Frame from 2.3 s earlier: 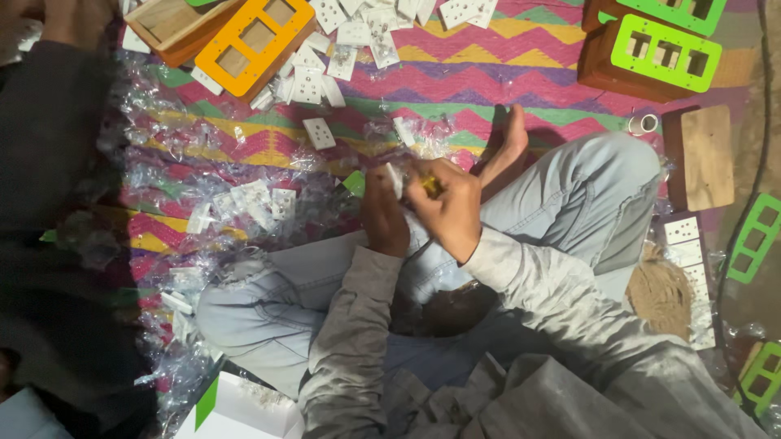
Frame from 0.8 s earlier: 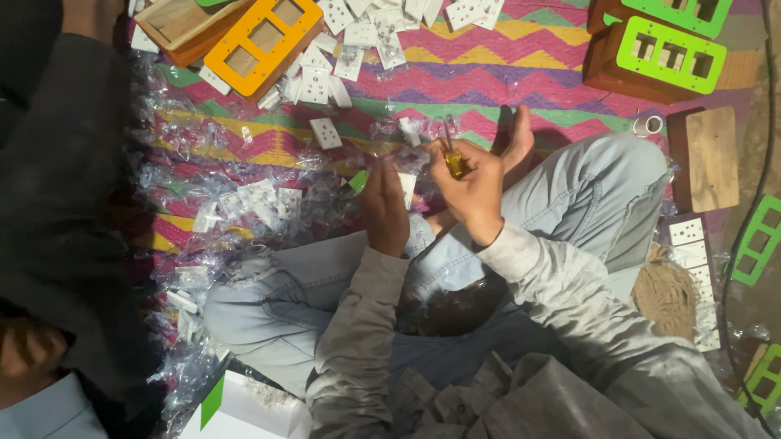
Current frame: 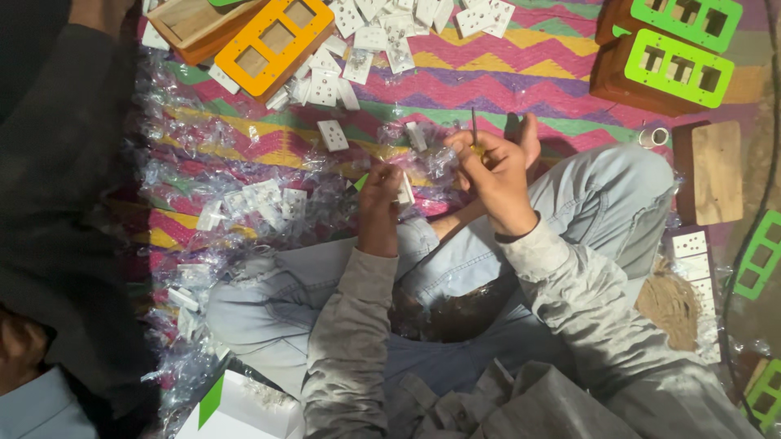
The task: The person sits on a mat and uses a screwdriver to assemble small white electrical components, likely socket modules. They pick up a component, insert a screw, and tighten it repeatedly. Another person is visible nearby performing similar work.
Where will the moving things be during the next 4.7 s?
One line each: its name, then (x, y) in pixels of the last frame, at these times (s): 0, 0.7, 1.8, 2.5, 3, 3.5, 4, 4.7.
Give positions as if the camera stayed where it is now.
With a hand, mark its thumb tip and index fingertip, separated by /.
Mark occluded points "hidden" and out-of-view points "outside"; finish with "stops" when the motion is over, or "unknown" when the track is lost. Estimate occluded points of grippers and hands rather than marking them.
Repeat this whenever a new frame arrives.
white socket module: (404, 189) (396, 193) hidden hidden (421, 128) (424, 165) (411, 169) (402, 176)
yellow-handled screwdriver: (477, 144) (436, 198) hidden hidden (467, 147) (470, 144) (459, 156) (485, 138)
left hand: (395, 174)/(396, 170) (358, 171)/(393, 176) (419, 94)/(426, 84) (436, 102)/(448, 105) (443, 147)/(430, 131) (445, 158)/(425, 151) (431, 179)/(417, 152) (422, 194)/(401, 149)
right hand: (457, 146)/(446, 144) (414, 209)/(408, 191) (492, 191)/(505, 170) (454, 171)/(442, 121) (446, 152)/(443, 145) (452, 159)/(444, 152) (439, 159)/(437, 162) (454, 137)/(464, 126)

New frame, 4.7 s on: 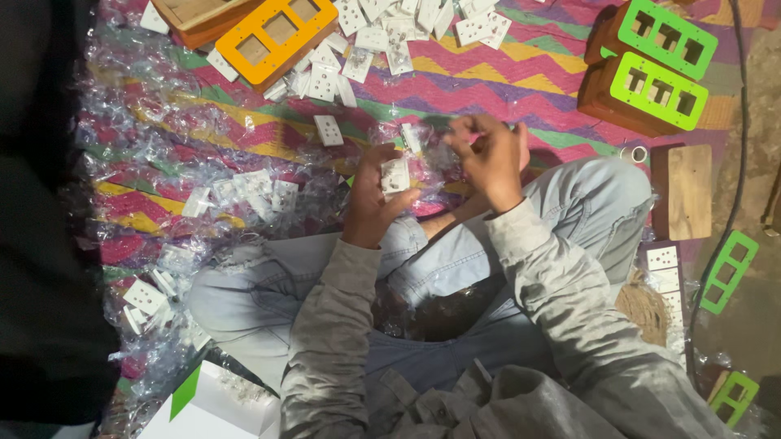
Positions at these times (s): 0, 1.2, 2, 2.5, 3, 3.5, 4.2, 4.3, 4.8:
white socket module: (394, 176) (395, 179) (411, 165) (415, 171) (420, 176) (424, 182) (427, 157) (428, 156) (398, 151)
yellow-handled screwdriver: (477, 144) (426, 183) hidden hidden hidden (451, 163) (468, 130) (474, 131) (453, 150)
left hand: (413, 195)/(395, 149) (403, 196)/(399, 159) (413, 156)/(404, 138) (416, 117)/(408, 130) (439, 135)/(444, 137) (429, 149)/(412, 145) (440, 163)/(436, 134) (438, 163)/(437, 133) (385, 152)/(395, 131)
right hand: (447, 141)/(457, 131) (422, 199)/(419, 175) (429, 168)/(428, 159) (433, 139)/(407, 120) (440, 133)/(440, 112) (430, 169)/(430, 156) (445, 135)/(446, 140) (456, 126)/(455, 131) (462, 138)/(448, 121)

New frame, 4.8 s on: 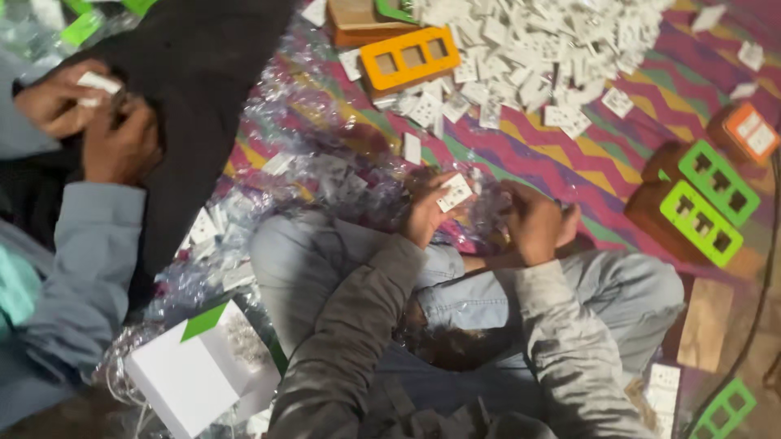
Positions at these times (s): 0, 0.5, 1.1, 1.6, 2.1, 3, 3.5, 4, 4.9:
white socket module: (454, 191) (460, 197) (480, 189) (472, 192) (474, 189) (495, 182) (493, 182) (489, 184) (473, 188)
yellow-handled screwdriver: (506, 207) (481, 216) (494, 212) (486, 215) (483, 215) (507, 208) (506, 207) (502, 209) (479, 209)
left hand: (444, 188)/(458, 174) (398, 173)/(462, 178) (367, 169)/(435, 159) (356, 173)/(440, 158) (351, 175)/(439, 157) (347, 172)/(434, 150) (422, 210)/(428, 145) (433, 221)/(431, 146) (429, 229)/(439, 159)
right hand: (515, 202)/(508, 183) (449, 215)/(475, 176) (465, 204)/(488, 177) (455, 209)/(485, 171) (456, 208)/(492, 168) (478, 195)/(506, 166) (479, 196)/(501, 169) (472, 199)/(499, 168) (462, 207)/(489, 170)

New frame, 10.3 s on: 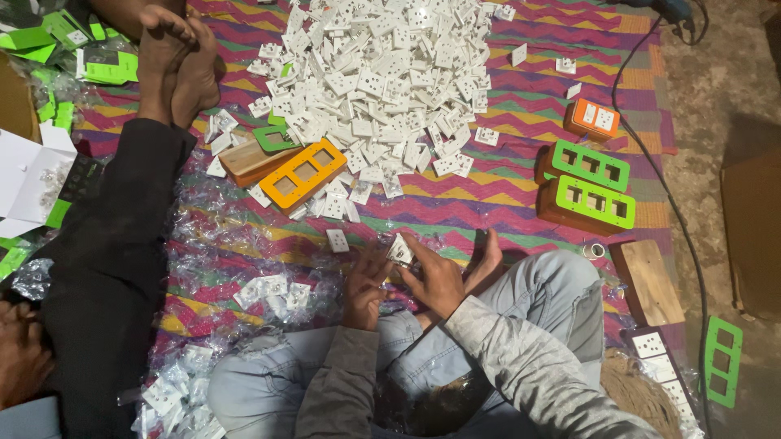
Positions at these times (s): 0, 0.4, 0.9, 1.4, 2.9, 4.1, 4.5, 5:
white socket module: (399, 250) (400, 249) (400, 250) (399, 250) (400, 249) (417, 230) stops
yellow-handled screwdriver: (414, 267) (414, 268) (414, 267) (414, 267) (413, 265) (426, 248) stops
left hand: (380, 293)/(372, 242) (379, 294)/(372, 242) (380, 293)/(373, 242) (382, 290)/(372, 243) (392, 286)/(376, 245) (412, 248)/(391, 215) stops
right hand: (400, 270)/(407, 232) (401, 271)/(407, 233) (400, 271)/(406, 231) (401, 271)/(407, 232) (409, 273)/(406, 231) (427, 252)/(419, 211) stops

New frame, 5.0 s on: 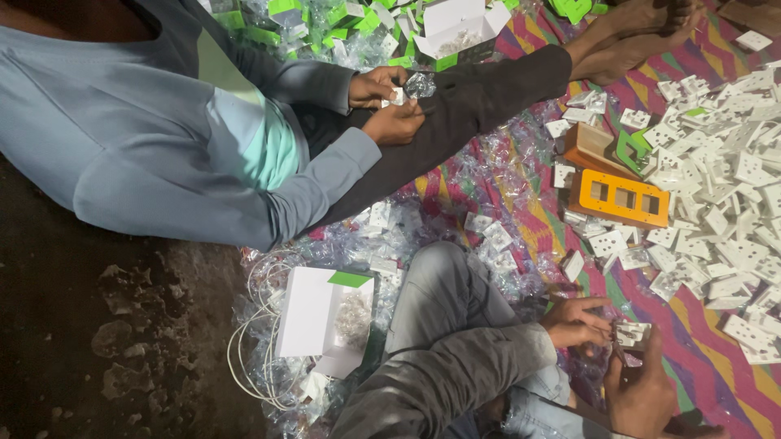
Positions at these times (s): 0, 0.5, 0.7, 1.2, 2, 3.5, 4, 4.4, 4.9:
left hand: (606, 343)/(612, 301) (607, 342)/(613, 299) (609, 341)/(615, 300) (602, 342)/(612, 301) (599, 342)/(607, 300) (620, 342)/(627, 306) (609, 339)/(617, 299) stops

